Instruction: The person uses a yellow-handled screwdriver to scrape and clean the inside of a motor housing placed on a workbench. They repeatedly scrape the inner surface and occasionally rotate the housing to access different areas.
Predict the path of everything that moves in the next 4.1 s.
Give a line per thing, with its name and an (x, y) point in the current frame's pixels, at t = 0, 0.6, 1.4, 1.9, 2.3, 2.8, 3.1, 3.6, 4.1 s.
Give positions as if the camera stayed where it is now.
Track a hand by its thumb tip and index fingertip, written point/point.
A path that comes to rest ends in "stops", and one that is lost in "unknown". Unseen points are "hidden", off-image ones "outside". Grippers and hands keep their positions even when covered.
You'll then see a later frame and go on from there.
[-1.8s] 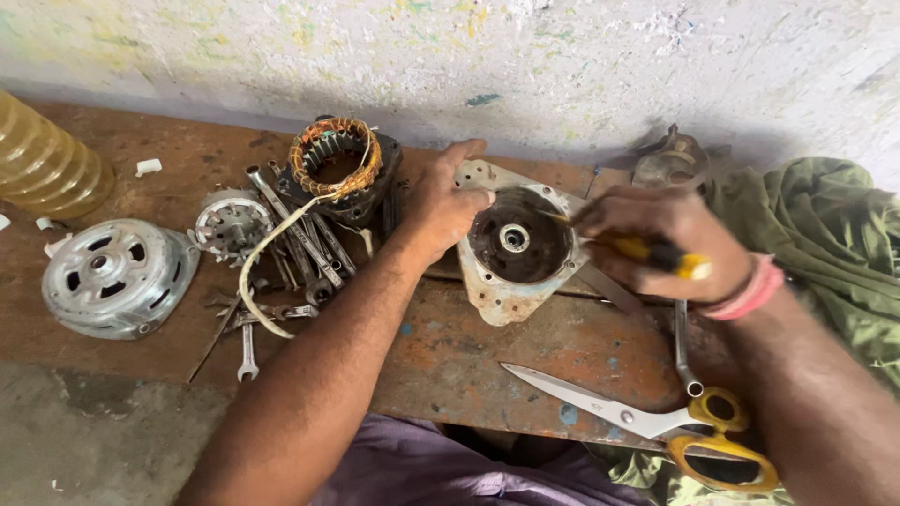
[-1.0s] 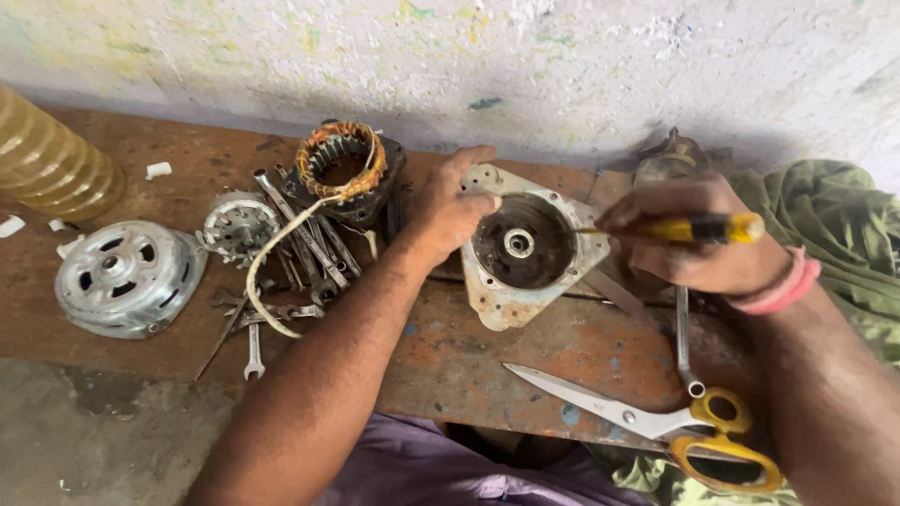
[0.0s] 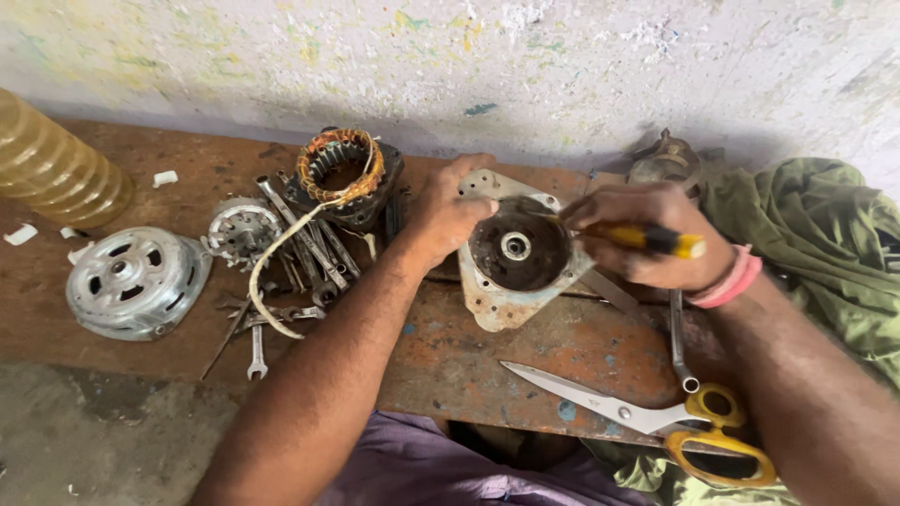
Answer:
yellow-handled screwdriver: (619, 233) (649, 238) (656, 232) (614, 233) (598, 242) (649, 226) (631, 227) (638, 232) (600, 236)
left hand: (490, 208)/(487, 159) (486, 217)/(465, 199) (487, 216)/(485, 195) (490, 215)/(484, 198) stops
right hand: (591, 252)/(576, 233) (610, 262)/(600, 245) (597, 249)/(585, 236) (589, 242)/(580, 233) (582, 250)/(575, 234) (598, 241)/(589, 234) (594, 245)/(579, 237) (598, 237)/(591, 236) (592, 250)/(582, 242)

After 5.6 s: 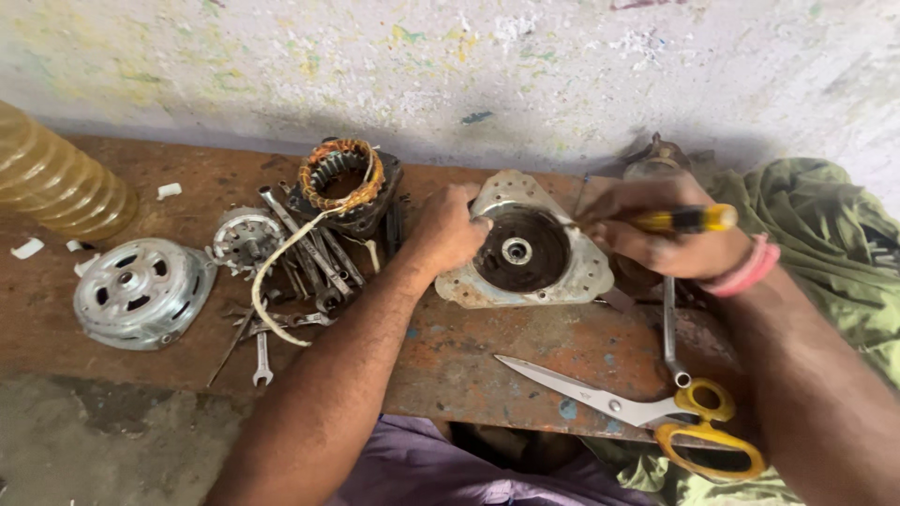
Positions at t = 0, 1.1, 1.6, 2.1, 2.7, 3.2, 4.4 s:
yellow-handled screwdriver: (647, 222) (642, 224) (620, 232) (631, 237) (643, 241) (604, 240) (655, 228)
right hand: (601, 232)/(586, 237) (584, 234)/(578, 230) (589, 239)/(577, 232) (612, 258)/(592, 242) (608, 260)/(589, 245) (599, 253)/(583, 244) (612, 249)/(603, 238)

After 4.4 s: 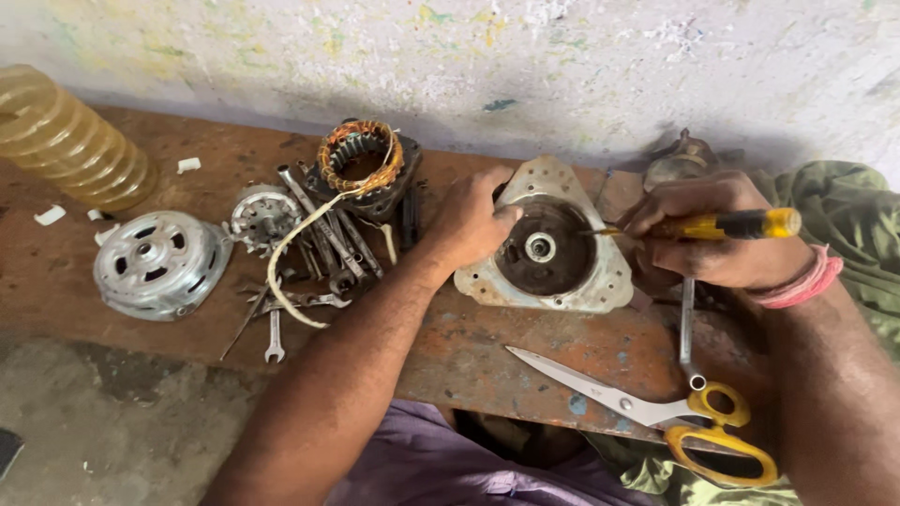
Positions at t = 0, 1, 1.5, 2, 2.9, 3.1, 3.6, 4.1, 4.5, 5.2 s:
yellow-handled screwdriver: (686, 226) (663, 218) (682, 217) (629, 229) (648, 212) (640, 210) (657, 211) (620, 221) (621, 212) (674, 212)
left hand: (518, 213)/(512, 180) (512, 210)/(506, 184) (517, 214)/(508, 183) (515, 212)/(509, 189) (513, 213)/(516, 192) (514, 213)/(515, 196) (515, 215)/(516, 190) (511, 217)/(512, 195) (508, 216)/(509, 195) (503, 237)/(516, 167)
right hand: (638, 246)/(630, 234) (616, 233)/(619, 240) (619, 234)/(621, 237) (600, 237)/(596, 230) (604, 223)/(601, 217) (597, 220)/(593, 220) (606, 221)/(602, 209) (592, 220)/(592, 219) (592, 221)/(589, 218) (634, 219)/(626, 209)

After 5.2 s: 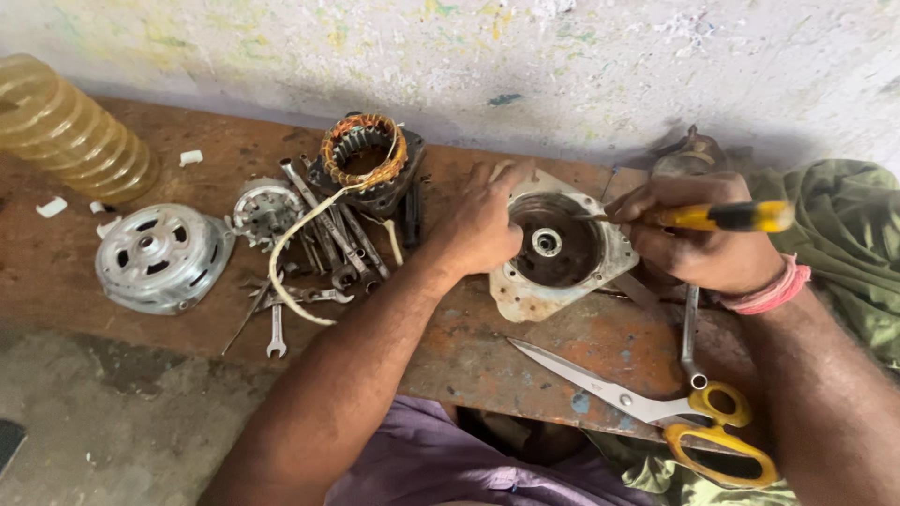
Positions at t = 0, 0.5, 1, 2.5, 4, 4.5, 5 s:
yellow-handled screwdriver: (683, 218) (723, 197) (744, 189) (680, 242) (677, 240) (632, 244) (621, 240)
left hand: (510, 239)/(525, 169) (571, 226)/(562, 194) (484, 170)/(484, 122) (518, 211)/(516, 198) (518, 217)/(513, 194) (502, 222)/(494, 216) (515, 224)/(510, 220)
right hand: (643, 224)/(635, 214) (679, 213)/(679, 205) (700, 203)/(696, 207) (618, 257)/(623, 246) (614, 252)/(622, 250) (610, 256)/(602, 237) (593, 239)/(588, 234)

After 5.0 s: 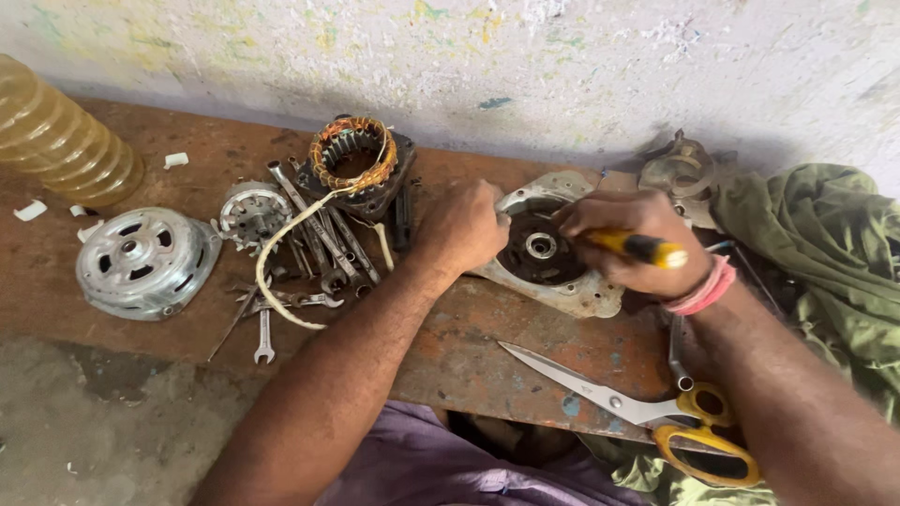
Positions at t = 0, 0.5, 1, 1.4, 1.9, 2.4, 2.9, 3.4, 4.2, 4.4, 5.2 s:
yellow-handled screwdriver: (610, 239) (613, 231) (648, 225) (635, 230) (595, 243) (660, 226) (639, 222) (669, 213) (692, 224) (628, 225) (648, 241)
left hand: (504, 221)/(500, 218) (503, 219)/(499, 214) (506, 220)/(498, 214) (505, 219)/(498, 214) (504, 219)/(501, 206) (524, 221)/(484, 206) (512, 223)/(513, 191) stops
right hand: (583, 237)/(578, 232) (583, 234)/(581, 238) (598, 231)/(594, 232) (589, 228)/(587, 233) (580, 250)/(573, 242) (617, 246)/(615, 234) (602, 232)/(603, 220) (605, 236)/(602, 211) (614, 237)/(620, 235) (603, 235)/(603, 233) (609, 246)/(609, 250)

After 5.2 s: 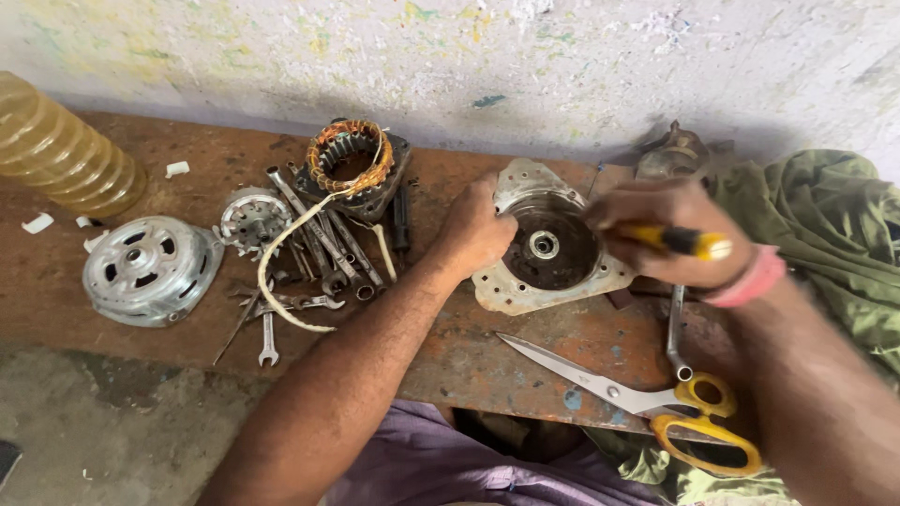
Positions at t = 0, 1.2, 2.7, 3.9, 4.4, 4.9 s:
yellow-handled screwdriver: (647, 235) (661, 223) (659, 221) (648, 225) (687, 217) (639, 231)
left hand: (507, 218)/(515, 188) (511, 217)/(515, 186) (517, 223)/(515, 186) (517, 226)/(525, 190) (514, 223)/(514, 188) (526, 225)/(524, 159)

